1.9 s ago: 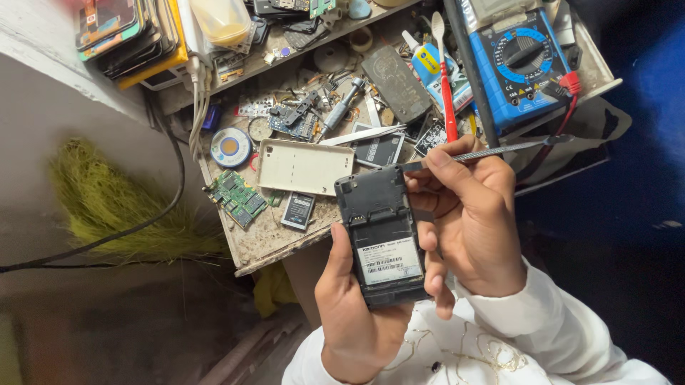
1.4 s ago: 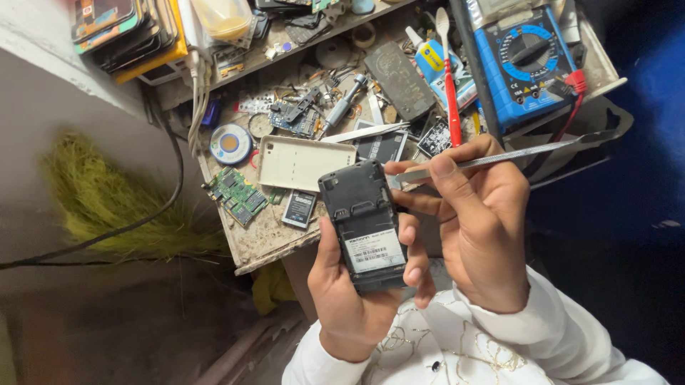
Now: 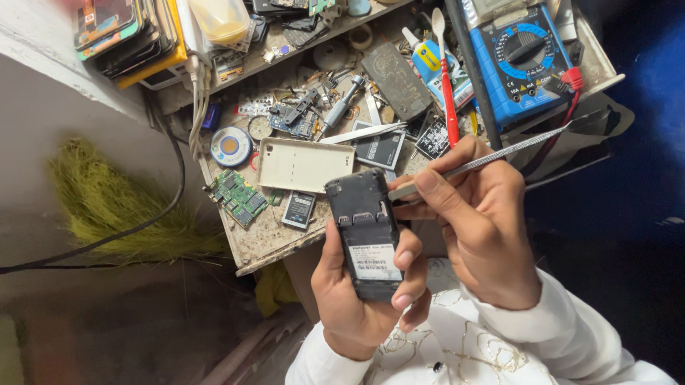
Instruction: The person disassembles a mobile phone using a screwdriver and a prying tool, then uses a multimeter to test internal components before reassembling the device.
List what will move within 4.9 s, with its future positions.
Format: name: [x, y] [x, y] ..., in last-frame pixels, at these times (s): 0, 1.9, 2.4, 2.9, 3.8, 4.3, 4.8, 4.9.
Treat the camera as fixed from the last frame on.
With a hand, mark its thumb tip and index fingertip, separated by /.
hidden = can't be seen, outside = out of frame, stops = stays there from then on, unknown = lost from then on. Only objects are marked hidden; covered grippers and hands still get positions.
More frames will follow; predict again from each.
black mobile phone without back cover: [366, 235] [395, 236] [413, 291] [441, 377] [402, 328] [407, 333] [408, 321] [412, 323]
flat metal prying tool: [482, 161] hidden hidden hidden [546, 283] [523, 274] [594, 305] [553, 287]
left hand: [324, 220]/[399, 259] [368, 247]/[380, 237] unknown

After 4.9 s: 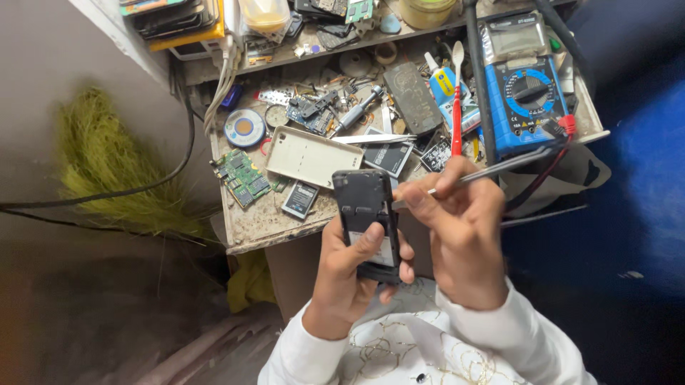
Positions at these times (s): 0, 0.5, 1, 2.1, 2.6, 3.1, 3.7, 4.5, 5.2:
flat metal prying tool: [482, 173] [466, 177] [483, 199] [474, 206] [466, 199] [476, 196] [509, 219] [485, 200] [474, 195]
left hand: [372, 224]/[395, 214] [382, 226]/[394, 211] [375, 226]/[396, 213] [352, 213]/[389, 216] [370, 226]/[379, 211] [376, 232]/[374, 211] [367, 224]/[386, 220] [377, 233]/[381, 218] [383, 229]/[378, 215]
right hand: [410, 185]/[438, 188] [415, 190]/[436, 190] [423, 205]/[444, 210] [415, 213]/[437, 215] [424, 210]/[438, 212] [444, 192]/[453, 195] [438, 229]/[461, 229] [424, 230]/[452, 224] [417, 221]/[446, 216]

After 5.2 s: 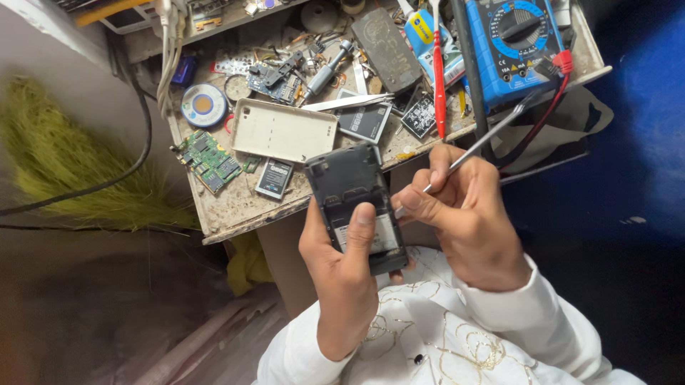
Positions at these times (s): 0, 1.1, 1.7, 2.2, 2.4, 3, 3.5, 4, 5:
black mobile phone without back cover: [356, 210] [356, 198] [343, 195] [338, 197] [335, 197] [333, 198] [336, 204] [326, 208] [336, 204]
flat metal prying tool: [467, 156] [453, 169] [516, 196] [527, 233] [522, 223] [527, 222] [528, 267] [479, 266] [457, 212]
left hand: [364, 204]/[360, 187] [348, 195]/[365, 193] [328, 193]/[355, 199] [320, 194]/[349, 204] [317, 197]/[345, 201] [318, 200]/[344, 192] [330, 212]/[340, 195] [343, 222]/[329, 196] [344, 206]/[327, 184]
right hand: [404, 192]/[437, 182] [413, 192]/[432, 188] [406, 222]/[424, 195] [410, 235]/[412, 221] [406, 227]/[405, 216] [405, 222]/[419, 186] [419, 224]/[422, 198] [378, 225]/[372, 201] [376, 198]/[364, 177]

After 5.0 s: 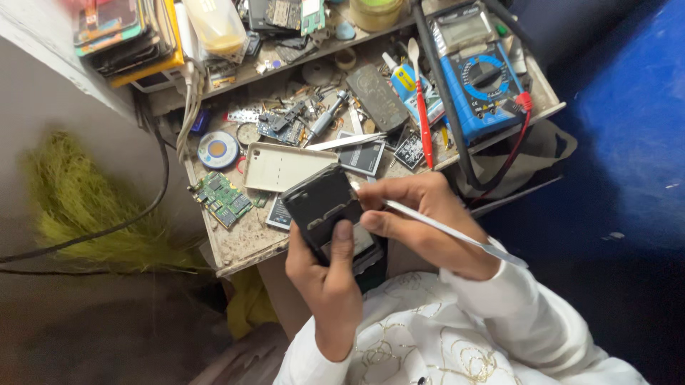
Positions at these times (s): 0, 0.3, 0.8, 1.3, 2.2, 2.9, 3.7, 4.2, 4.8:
black mobile phone without back cover: [334, 221] [277, 243] [220, 289] [149, 265] [213, 196] [196, 214] [266, 177] [266, 190] [266, 190]
flat metal prying tool: [441, 227] [467, 62] hidden hidden hidden hidden [414, 133] stops
small grey screwdriver: [327, 117] [327, 117] [327, 117] [305, 123] [372, 62] [337, 130] stops
red multimeter probe: hidden hidden hidden hidden hidden hidden hidden [456, 203] [520, 227]
black multimeter probe: hidden hidden hidden hidden hidden hidden hidden [462, 205] [520, 224]
left hand: [341, 222]/[325, 205] [288, 246]/[271, 228] [228, 292]/[207, 274] [97, 292]/[128, 227] [157, 219]/[181, 158] [146, 220]/[176, 186] [253, 167]/[231, 160] [273, 183]/[253, 181] [526, 243]/[522, 249]
right hand: [369, 214]/[358, 198] [431, 100]/[435, 108] [401, 109]/[424, 100] [312, 138]/[296, 123] [364, 94]/[366, 58] [361, 144]/[377, 131] [493, 181]/[530, 164] [458, 206]/[467, 197] [575, 213]/[553, 201]

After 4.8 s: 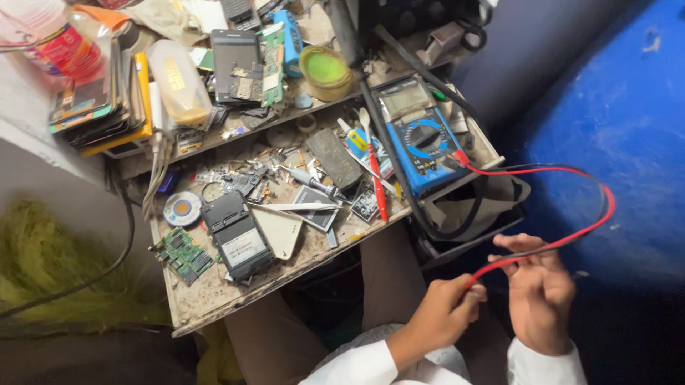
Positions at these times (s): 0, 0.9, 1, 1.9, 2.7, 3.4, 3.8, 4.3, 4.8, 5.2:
red multimeter probe: [476, 276] [316, 310] [304, 318] [253, 239] [253, 248] stops
black multimeter probe: [476, 273] [316, 321] [311, 327] [179, 290] [192, 277] stops
left hand: [484, 291]/[482, 297] [309, 339]/[297, 315] [292, 338]/[279, 313] [191, 283]/[177, 280] [190, 267]/[191, 256] [191, 267]/[190, 256] stops
right hand: [520, 263]/[501, 251] [340, 332]/[330, 317] [322, 332]/[310, 321] [258, 255]/[262, 242] [259, 251]/[261, 246] [257, 251]/[260, 246] [258, 252]/[259, 248] stops

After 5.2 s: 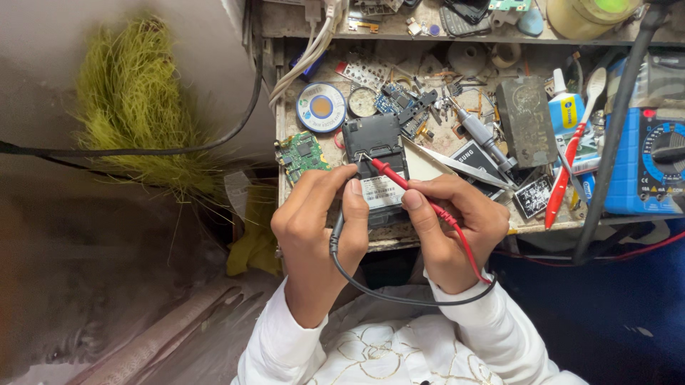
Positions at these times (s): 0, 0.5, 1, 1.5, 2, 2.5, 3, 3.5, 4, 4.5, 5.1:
left hand: [350, 186]/[352, 168] [351, 186]/[353, 168] [351, 187]/[353, 168] [351, 187]/[353, 168] [353, 180]/[354, 164] [357, 177]/[357, 158] [356, 177]/[359, 156] [358, 177]/[361, 162] [358, 183]/[359, 165] [361, 187]/[362, 168] [362, 185]/[364, 169]

